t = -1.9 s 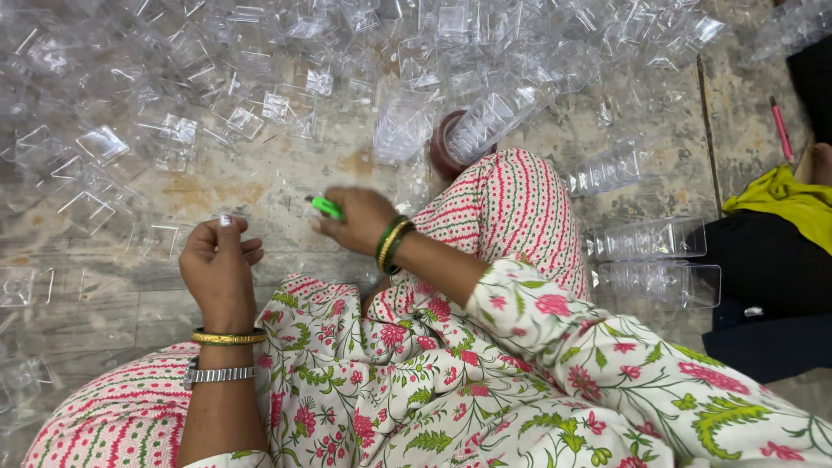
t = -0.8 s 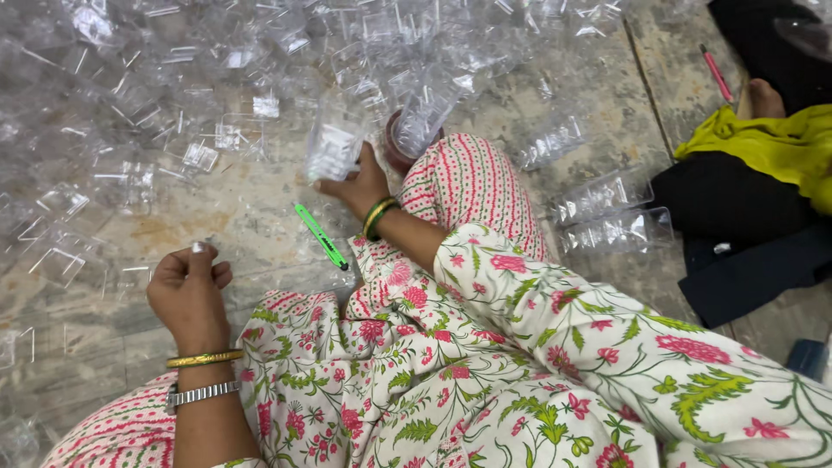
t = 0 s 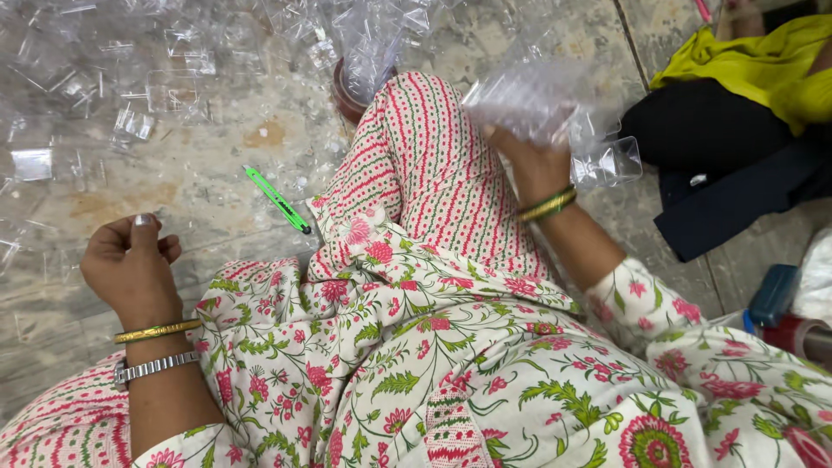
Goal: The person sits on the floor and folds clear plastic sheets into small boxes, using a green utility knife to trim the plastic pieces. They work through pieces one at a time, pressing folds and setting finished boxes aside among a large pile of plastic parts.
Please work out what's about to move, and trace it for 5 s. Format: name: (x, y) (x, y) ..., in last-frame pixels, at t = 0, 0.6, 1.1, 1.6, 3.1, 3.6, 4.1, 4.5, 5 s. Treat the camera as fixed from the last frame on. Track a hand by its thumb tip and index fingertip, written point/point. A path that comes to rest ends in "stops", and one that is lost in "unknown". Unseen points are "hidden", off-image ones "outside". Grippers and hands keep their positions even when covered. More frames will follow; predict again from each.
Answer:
long stack of clear plastic boxes: (536, 101) (702, 90) (632, 240) (601, 198) (611, 194) stops
left hand: (144, 216)/(148, 222) (146, 221)/(151, 229) (160, 224)/(161, 232) (160, 224)/(163, 230) (105, 203)/(112, 207) (110, 211)/(119, 213) (100, 216)/(106, 218) (97, 217)/(101, 221) (82, 223)/(89, 228)
right hand: (488, 139)/(497, 110) (638, 135)/(687, 81) (599, 261)/(604, 257) (564, 225)/(589, 217) unknown

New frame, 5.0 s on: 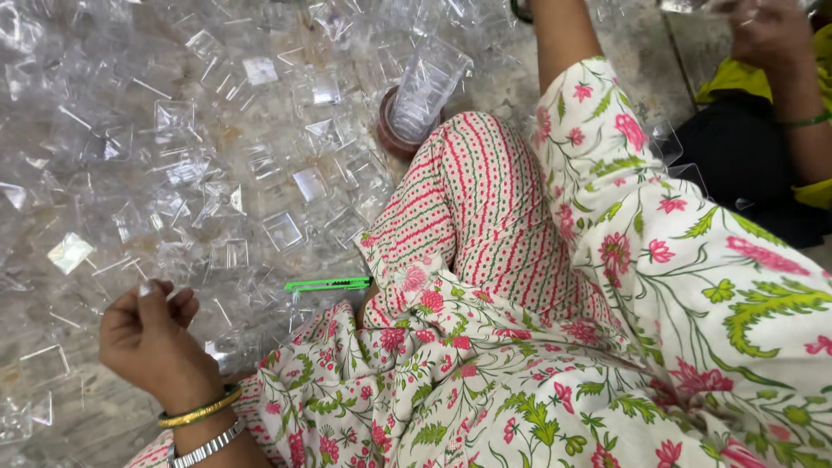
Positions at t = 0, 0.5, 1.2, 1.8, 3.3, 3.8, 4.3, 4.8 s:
green utility knife: (328, 283) (328, 283) (328, 283) (328, 283) (307, 271) (348, 216) (341, 218) (344, 242)
left hand: (148, 287)/(155, 291) (156, 283)/(163, 287) (154, 270)/(170, 275) (155, 274)/(162, 278) (186, 317)/(201, 318) (209, 286)/(215, 294) (277, 266)/(273, 251) (283, 267)/(294, 250)
right hand: (697, 41)/(721, 17) (657, 34)/outside (199, 81)/(165, 20) (376, 163)/(380, 155) (341, 278)/(321, 265) (354, 242)/(359, 210) (338, 233)/(319, 231) (315, 207)/(311, 258)

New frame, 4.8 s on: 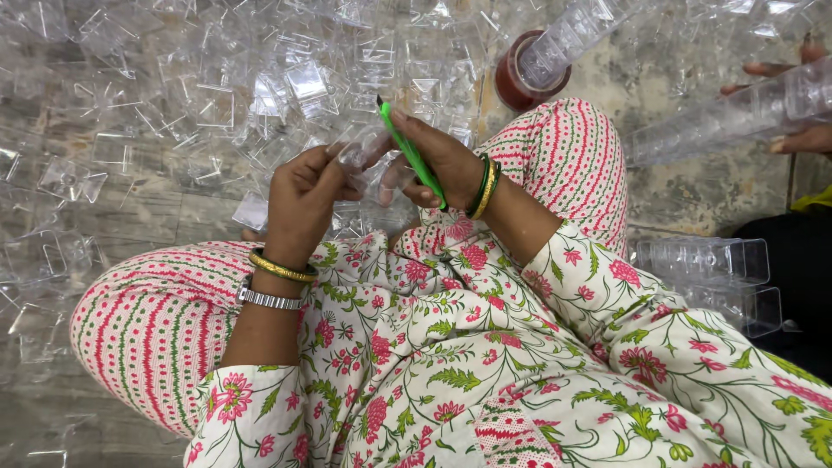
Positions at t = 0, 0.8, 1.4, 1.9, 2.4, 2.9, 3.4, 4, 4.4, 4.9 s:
green utility knife: (412, 155) (437, 88) (474, 66) (429, 115) (438, 111) (436, 109) (402, 123) (395, 138) (384, 157) (413, 134)
clear plastic box: (367, 159) (418, 91) (465, 105) hidden hidden hidden hidden hidden hidden hidden
clear plastic box: hidden hidden hidden hidden (405, 110) (367, 152) (356, 150) (361, 173) (356, 172) (350, 161)
left hand: (341, 159)/(357, 151) (318, 155)/(327, 161) (307, 159)/(315, 158) (307, 159)/(312, 160) (313, 159)/(318, 161) (336, 148)/(345, 140) (318, 140)/(354, 149) (322, 144)/(362, 156) (311, 142)/(359, 155) (291, 136)/(347, 152)
right hand: (400, 112)/(370, 162) (412, 100)/(417, 69) (473, 89)/(471, 81) (436, 133)/(436, 125) (427, 144)/(428, 107) (401, 126)/(398, 91) (405, 138)/(391, 120) (391, 155)/(390, 121) (391, 174)/(379, 145) (406, 149)/(403, 123)

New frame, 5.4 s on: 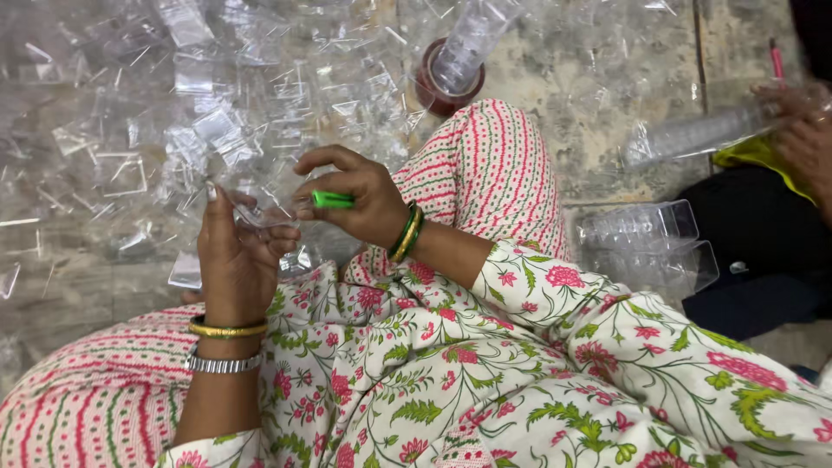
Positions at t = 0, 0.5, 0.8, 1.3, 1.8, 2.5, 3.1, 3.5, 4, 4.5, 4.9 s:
green utility knife: (338, 200) (414, 89) (364, 115) (354, 180) (319, 160) (384, 107) (345, 184) (363, 143) (359, 154) (337, 177) (426, 91)
clear plastic box: hidden hidden hidden (282, 202) (277, 208) (360, 94) hidden hidden hidden hidden hidden
clear plastic box: hidden hidden hidden hidden hidden hidden hidden (303, 172) (302, 181) (288, 178) (409, 105)
left hand: (208, 191)/(249, 191) (230, 196)/(251, 184) (237, 195)/(252, 186) (226, 193)/(274, 184) (219, 189)/(288, 186) (194, 197)/(253, 187) (216, 191)/(243, 186) (273, 189)/(286, 186) (273, 193)/(280, 156) (272, 205)/(259, 166) (245, 200)/(242, 183)
right hand: (310, 214)/(300, 194) (429, 93)/(438, 80) (366, 116)/(352, 103) (325, 204)/(313, 193) (327, 162)/(331, 165) (382, 106)/(373, 81) (346, 199)/(323, 151) (338, 166)/(324, 146) (329, 178)/(306, 150) (309, 197)/(315, 168) (401, 104)/(413, 81)

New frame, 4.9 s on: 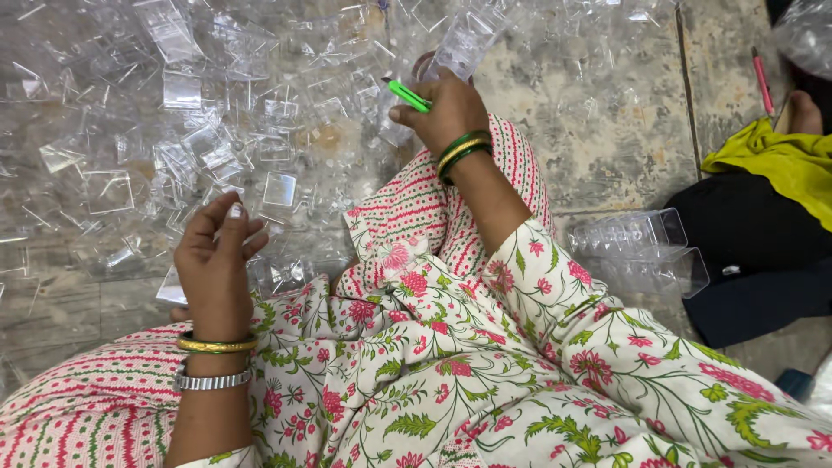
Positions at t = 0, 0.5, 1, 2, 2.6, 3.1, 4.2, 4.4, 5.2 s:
green utility knife: (417, 103) (316, 201) (332, 175) (340, 215) (342, 209) (344, 196) (338, 187) stops
clear plastic box: hidden hidden (313, 195) (280, 192) (281, 198) (288, 206) (265, 208) stops
left hand: (235, 215)/(232, 198) (161, 228)/(143, 210) (222, 216)/(217, 201) (259, 206)/(264, 212) (238, 200)/(257, 216) (240, 198)/(259, 214) (244, 216)/(249, 220) (235, 218)/(249, 229) (239, 216)/(256, 230)
right hand: (393, 116)/(404, 93) (311, 215)/(299, 186) (317, 188)/(325, 188) (340, 199)/(305, 194) (320, 197)/(306, 190) (316, 192)/(312, 183) (305, 189)/(298, 204) (301, 191)/(293, 208) (304, 197)/(298, 206)

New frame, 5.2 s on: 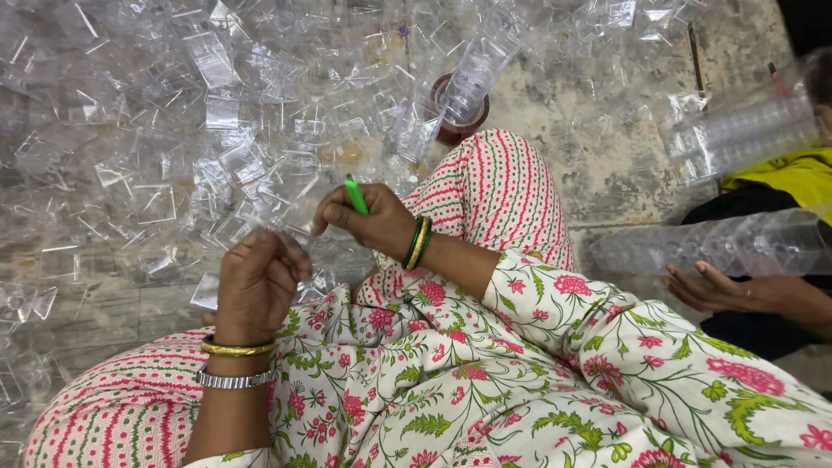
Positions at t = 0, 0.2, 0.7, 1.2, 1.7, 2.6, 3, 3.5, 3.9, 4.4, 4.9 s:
green utility knife: (359, 202) (388, 156) (421, 110) (359, 208) (359, 208) (359, 208) (359, 208) (359, 208) (359, 208) (352, 192) (317, 113)
clear plastic box: (291, 217) (348, 146) (398, 117) hidden hidden hidden hidden hidden hidden hidden hidden
short stack of clear plastic boxes: (416, 131) (416, 131) (416, 131) (401, 115) (401, 113) (393, 123) (601, 73) (605, 110) (594, 117) stops
left hand: (268, 230)/(283, 243) (285, 227)/(304, 245) (270, 225)/(283, 236) (248, 222)/(260, 230) (252, 227)/(261, 233) (244, 229)/(255, 235) (249, 231)/(258, 236) (247, 229)/(256, 235) (119, 217)/(125, 221) (142, 197)/(141, 197) (196, 202)/(205, 209)
right hand: (328, 212)/(322, 221) (371, 155)/(369, 146) (394, 122)/(415, 94) (389, 139)/(424, 69) (384, 127)/(402, 84) (368, 149)/(407, 99) (565, 83)/(630, 52) (563, 114)/(637, 116) (451, 147)/(456, 135) (365, 205)/(361, 189) (315, 118)/(315, 89)

